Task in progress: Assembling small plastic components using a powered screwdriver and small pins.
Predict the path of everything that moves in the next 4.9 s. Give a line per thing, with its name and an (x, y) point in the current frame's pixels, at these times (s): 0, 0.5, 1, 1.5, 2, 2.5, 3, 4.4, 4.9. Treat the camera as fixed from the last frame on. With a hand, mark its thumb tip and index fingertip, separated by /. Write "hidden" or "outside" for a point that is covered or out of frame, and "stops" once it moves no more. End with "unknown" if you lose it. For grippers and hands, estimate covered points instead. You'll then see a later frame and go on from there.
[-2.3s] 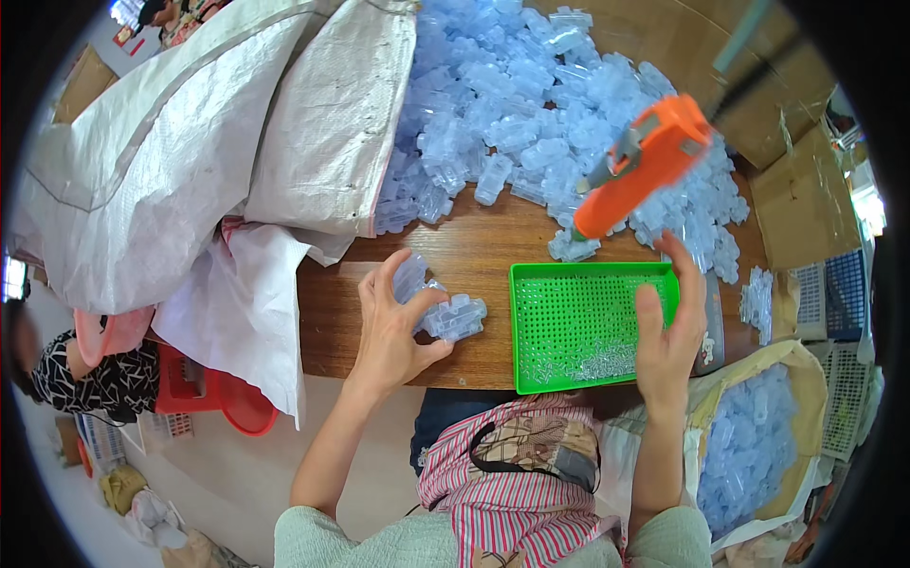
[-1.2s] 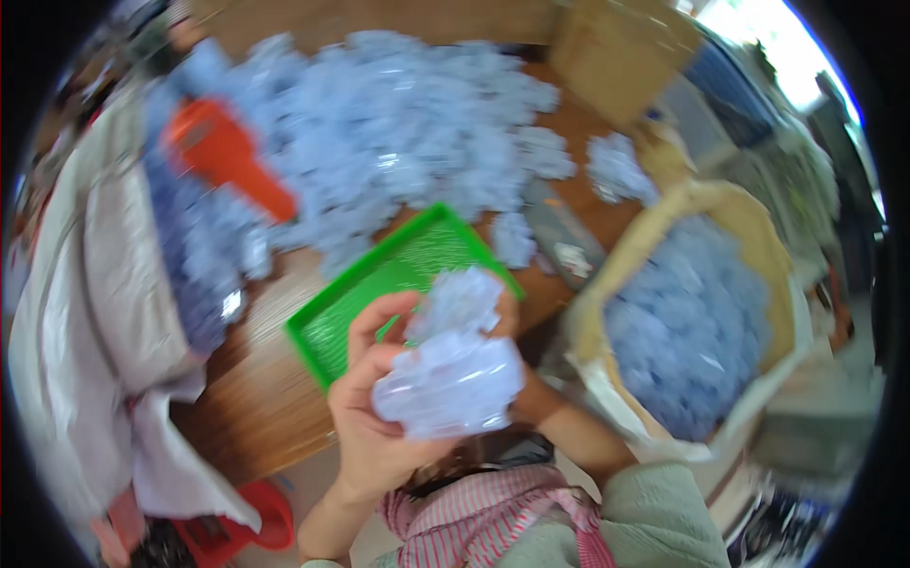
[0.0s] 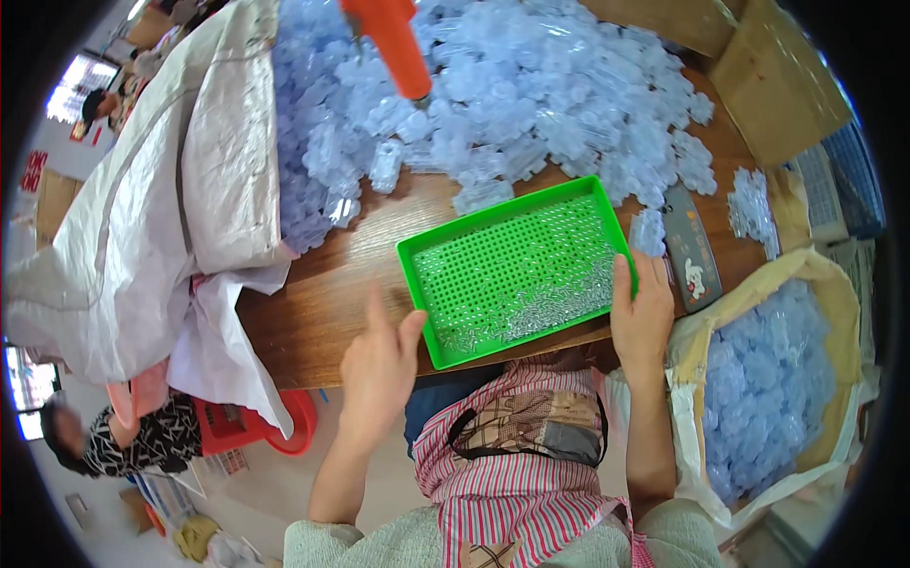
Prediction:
green perforated tray of screws: (515, 273) (520, 318) (503, 321) (488, 313) (541, 318) (492, 309) (508, 286) (478, 267) (478, 267)
orange electric screwdriver: (391, 35) (391, 35) (391, 35) (391, 35) (391, 35) (391, 35) (391, 35) (385, 168) (398, 166)
translucent blue plastic part: (483, 196) (483, 196) (483, 196) (483, 196) (483, 196) (483, 196) (483, 196) (398, 263) (400, 297)
left hand: (409, 316)/(382, 293) (408, 360)/(415, 372) (395, 367)/(410, 381) (409, 396)/(390, 357) (392, 394)/(399, 363) (429, 357)/(437, 345) (494, 368)/(501, 352) (386, 289)/(369, 253) (377, 304)/(360, 284)
right hand: (623, 260)/(626, 252) (650, 284)/(648, 293) (623, 278)/(625, 283) (541, 366)/(559, 373) (599, 341)/(608, 359) (547, 266)/(576, 280) (558, 224)/(569, 215) (386, 160)/(390, 148) (420, 115)/(401, 161)

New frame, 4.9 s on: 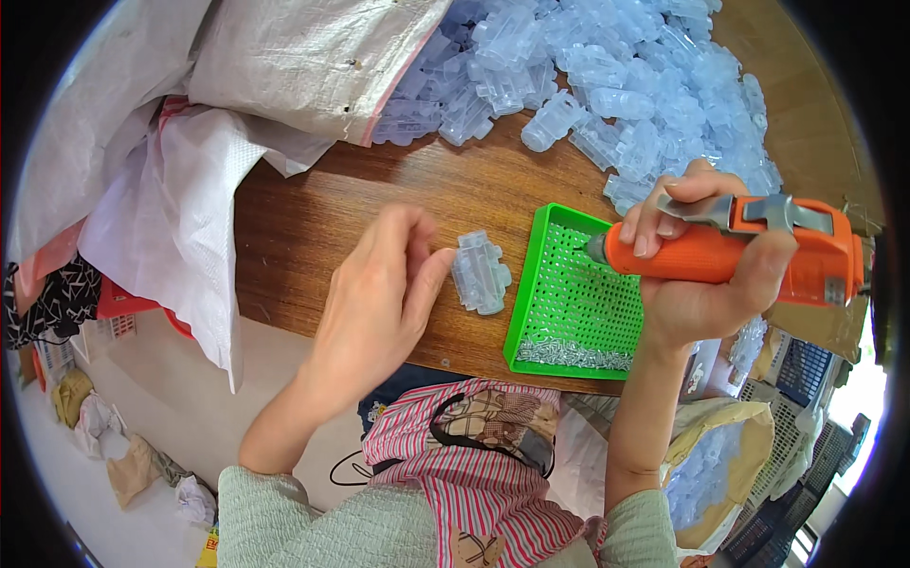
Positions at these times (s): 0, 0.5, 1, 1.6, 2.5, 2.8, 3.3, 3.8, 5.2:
orange electric screwdriver: (739, 250) (708, 243) (717, 262) (679, 250) (687, 274) (716, 270) (702, 274) (708, 338) (706, 297)
translucent blue plastic part: (481, 273) (490, 272) (491, 272) (491, 268) (517, 276) (511, 280) (508, 283) (509, 284) (502, 274)
left hand: (448, 269)/(437, 229) (469, 253)/(452, 267) (490, 319)/(477, 225) (487, 304)/(465, 224) (509, 310)/(501, 252) (506, 310)/(490, 262) (499, 282)/(477, 292) (496, 283)/(476, 289) (456, 283)/(501, 257)
right hand: (792, 248)/(673, 183) (772, 252)/(638, 184) (782, 317)/(667, 190) (788, 324)/(602, 194) (755, 274)/(555, 143) (819, 390)/(687, 213) (784, 367)/(672, 239) (769, 414)/(646, 261) (762, 368)/(650, 255)

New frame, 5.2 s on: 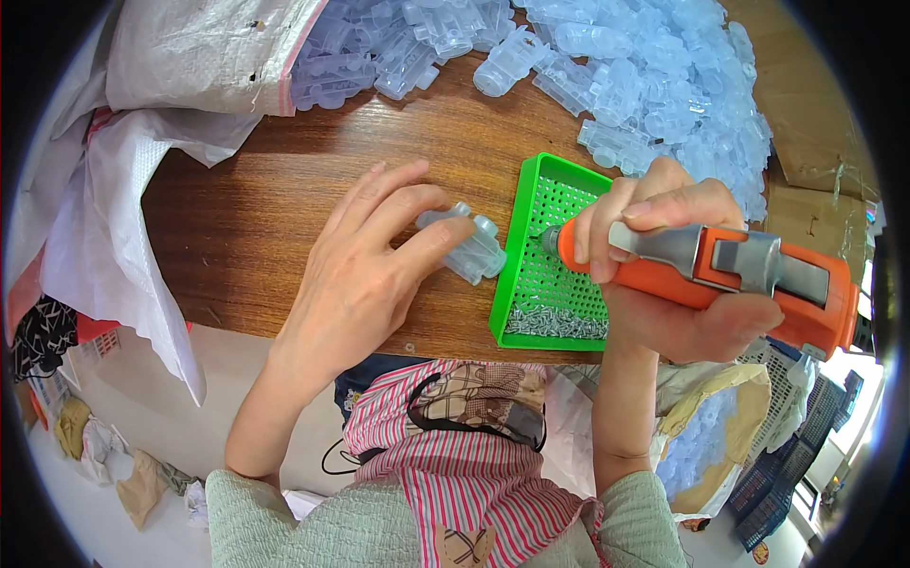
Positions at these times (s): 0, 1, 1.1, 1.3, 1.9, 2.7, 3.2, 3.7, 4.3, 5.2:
orange electric screwdriver: (718, 271) (671, 342) (677, 338) (759, 317) (721, 274) (675, 352) (639, 363) (784, 249) (756, 253) (769, 299)
translucent blue plastic part: (466, 244) (467, 251) (466, 251) (456, 241) (451, 251) (454, 251) (455, 252) (250, 258) stops
translucent blue plastic part: hidden hidden hidden hidden hidden hidden hidden hidden (423, 216) (461, 252)
left hand: (417, 258)/(464, 224) (424, 265)/(458, 235) (425, 264)/(458, 235) (419, 265)/(443, 229) (456, 288)/(436, 209) unknown
right hand: (781, 358)/(646, 216) (784, 485)/(639, 299) (785, 490)/(643, 303) (844, 402)/(724, 211) (779, 358)/(660, 226) (587, 316)/(527, 222) (477, 412)/(462, 252) (842, 299)/(709, 169) (810, 280)/(668, 179) (819, 397)/(744, 230)

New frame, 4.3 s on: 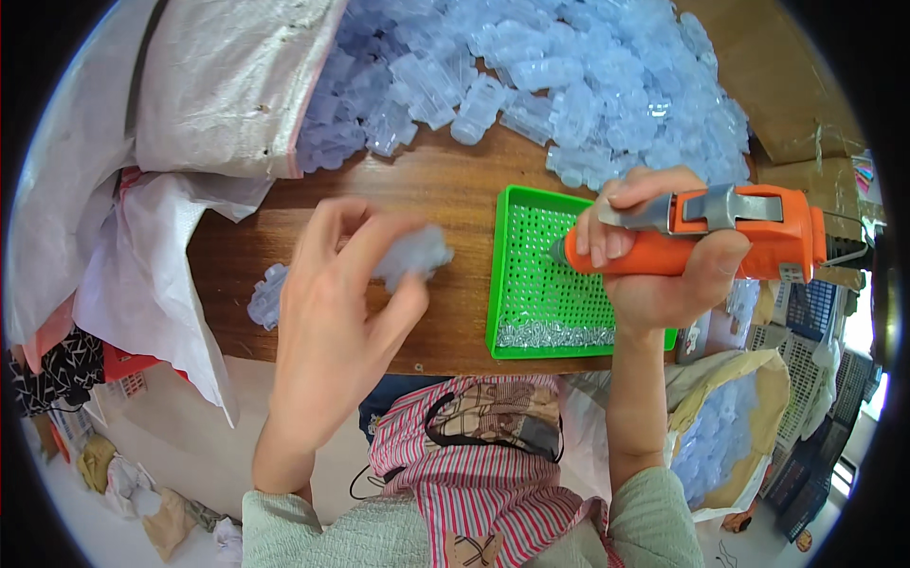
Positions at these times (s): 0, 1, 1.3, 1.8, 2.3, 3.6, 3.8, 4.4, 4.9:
orange electric screwdriver: (700, 237) (714, 276) (675, 318) (620, 275) (593, 296) (681, 329) (627, 305) (655, 299) (715, 272)
translucent blue plastic part: (414, 254) (453, 281) (455, 285) (454, 289) (455, 283) stops
left hand: (403, 276)/(404, 219) (428, 306)/(441, 241) (441, 310)/(443, 249) (448, 311)/(433, 245) (433, 304)/(440, 248) (453, 283)/(436, 308) (455, 282)/(439, 307) (463, 293)/(439, 301) (564, 544)/(605, 520)
right hand: (758, 247)/(611, 190) (795, 358)/(673, 219) (790, 433)/(646, 260) (748, 373)/(543, 228) (618, 359)/(490, 243) (773, 396)/(632, 246) (748, 461)/(576, 286) (794, 430)/(589, 229) (833, 324)/(730, 209)

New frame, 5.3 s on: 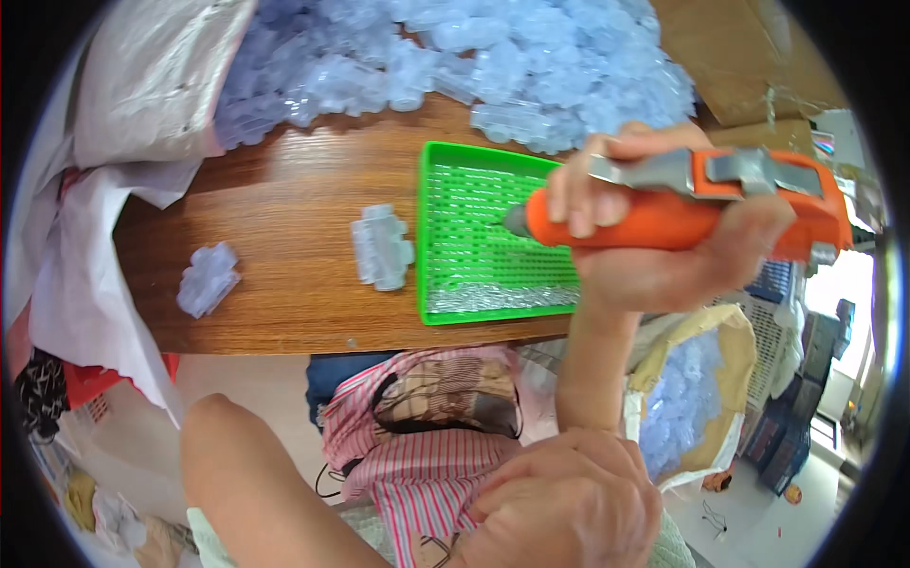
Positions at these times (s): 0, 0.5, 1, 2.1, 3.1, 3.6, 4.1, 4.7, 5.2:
orange electric screwdriver: (690, 209) (678, 192) (723, 212) (640, 180) (556, 200) (652, 198) (615, 188) (610, 205) (610, 207)
translucent blue plastic part: (381, 247) (381, 247) (381, 247) (399, 233) (389, 236) (388, 250) stops
left hand: (260, 507)/(592, 371) (477, 449)/(475, 381) (491, 247)/(475, 240) (379, 235)/(359, 267) (396, 238)/(382, 265) (388, 251)/(365, 259) (399, 294)/(380, 212) (395, 283)/(373, 212) (398, 279)/(373, 212)
right hand: (793, 227)/(627, 128) (768, 204)/(600, 134) (800, 228)/(667, 148) (685, 178)/(549, 140) (569, 229)/(407, 160) (781, 263)/(579, 154) (632, 199)/(540, 158) (640, 232)/(533, 175) (687, 266)/(533, 170)

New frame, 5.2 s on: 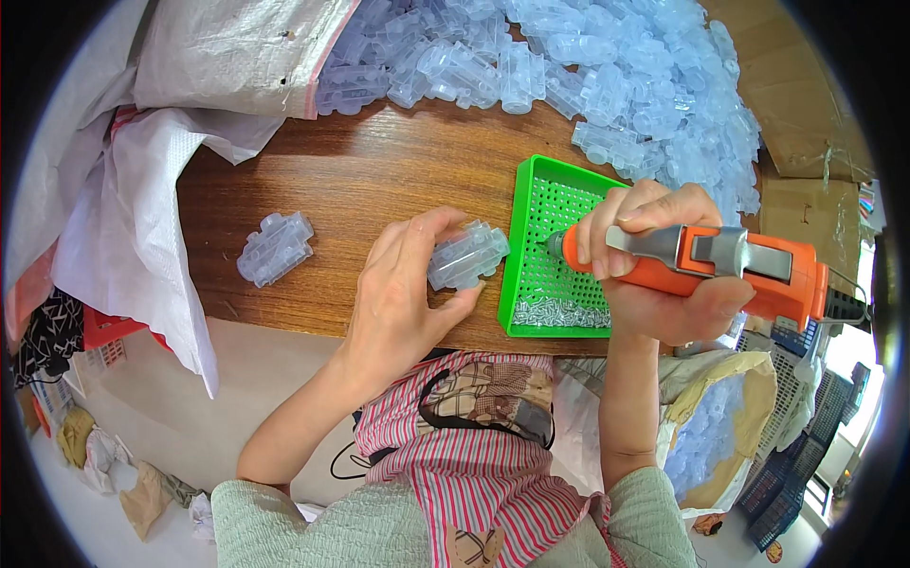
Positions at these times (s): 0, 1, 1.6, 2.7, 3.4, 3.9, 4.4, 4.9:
orange electric screwdriver: (700, 263) (661, 278) (706, 247) (686, 282) (614, 262) (755, 206) (740, 222) (714, 224)
translucent blue plastic part: (468, 256) (465, 254) (468, 256) (461, 253) (466, 256) (320, 215) stops
translucent blue plastic part: (459, 74) (459, 74) (459, 74) (459, 74) (459, 74) (459, 74) (477, 166) (467, 259)
left hand: (465, 285)/(453, 216) (462, 285)/(447, 206) (416, 279)/(487, 219) (468, 292)/(440, 176) (478, 293)/(460, 194) (349, 246)/(358, 155) (458, 203)/(465, 135) (459, 290)/(443, 206)
right hand: (751, 326)/(635, 213) (687, 344)/(526, 203) (773, 278)/(643, 187) (792, 447)/(651, 242) (568, 327)/(505, 229) (831, 268)/(694, 131) (809, 277)/(662, 165) (785, 283)/(649, 167)

